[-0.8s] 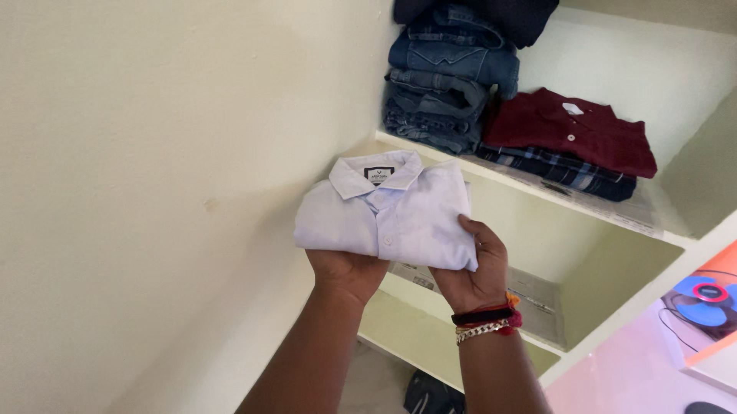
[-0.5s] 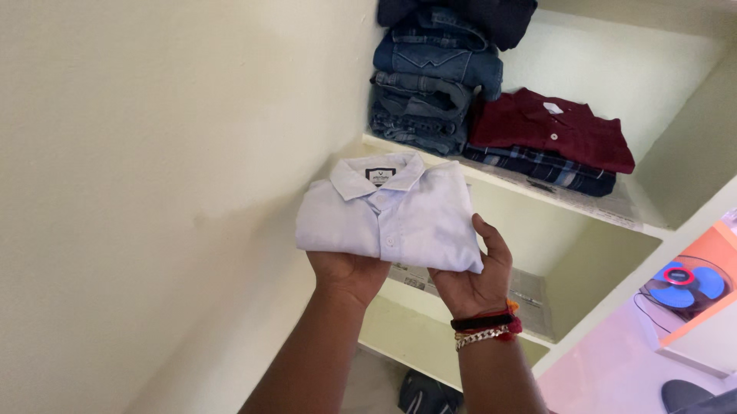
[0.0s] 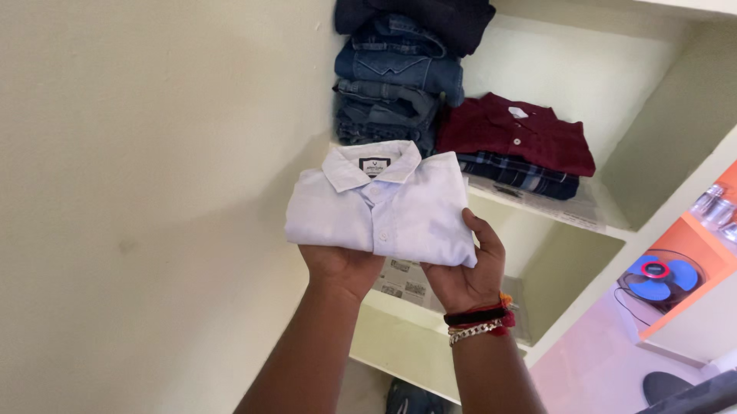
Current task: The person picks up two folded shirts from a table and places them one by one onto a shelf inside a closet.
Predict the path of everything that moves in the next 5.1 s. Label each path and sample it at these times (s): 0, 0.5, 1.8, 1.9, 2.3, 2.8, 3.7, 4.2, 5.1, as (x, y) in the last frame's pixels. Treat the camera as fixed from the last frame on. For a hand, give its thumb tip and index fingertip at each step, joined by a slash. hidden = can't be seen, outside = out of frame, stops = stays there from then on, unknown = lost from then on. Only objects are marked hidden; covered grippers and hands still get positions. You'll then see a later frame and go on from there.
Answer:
folded pale lavender collared shirt: (383, 208) (452, 185) (525, 115) (528, 113) (525, 108) (519, 117) (520, 123) (522, 119) (526, 120)
left hand: (305, 186)/(351, 158) (378, 154)/(424, 126) (477, 100)/(498, 98) (480, 99)/(499, 96) (481, 99)/(497, 96) (484, 105)/(498, 102) (496, 102)/(490, 99) (495, 117)/(485, 100) (501, 130)/(513, 104)
right hand: (469, 213)/(438, 193) (541, 202)/(511, 176) (623, 116)/(579, 89) (618, 112)/(579, 88) (602, 98)/(567, 81) (550, 106)/(556, 97) (507, 122)/(512, 112) (505, 121)/(512, 110) (506, 132)/(512, 112)

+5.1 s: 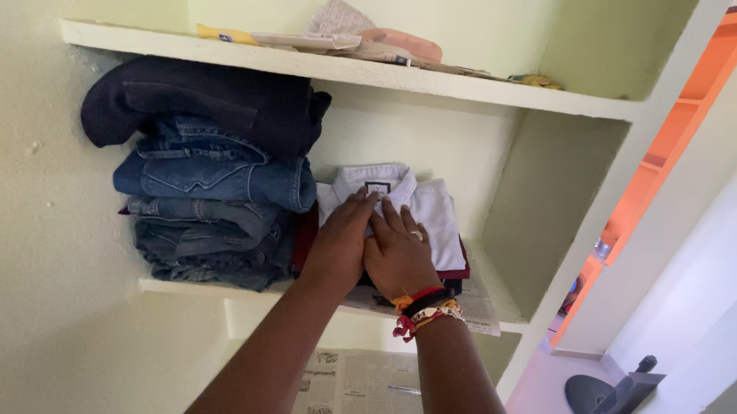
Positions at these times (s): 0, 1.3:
right hand: (371, 238)/(372, 204) (367, 244)/(380, 223)

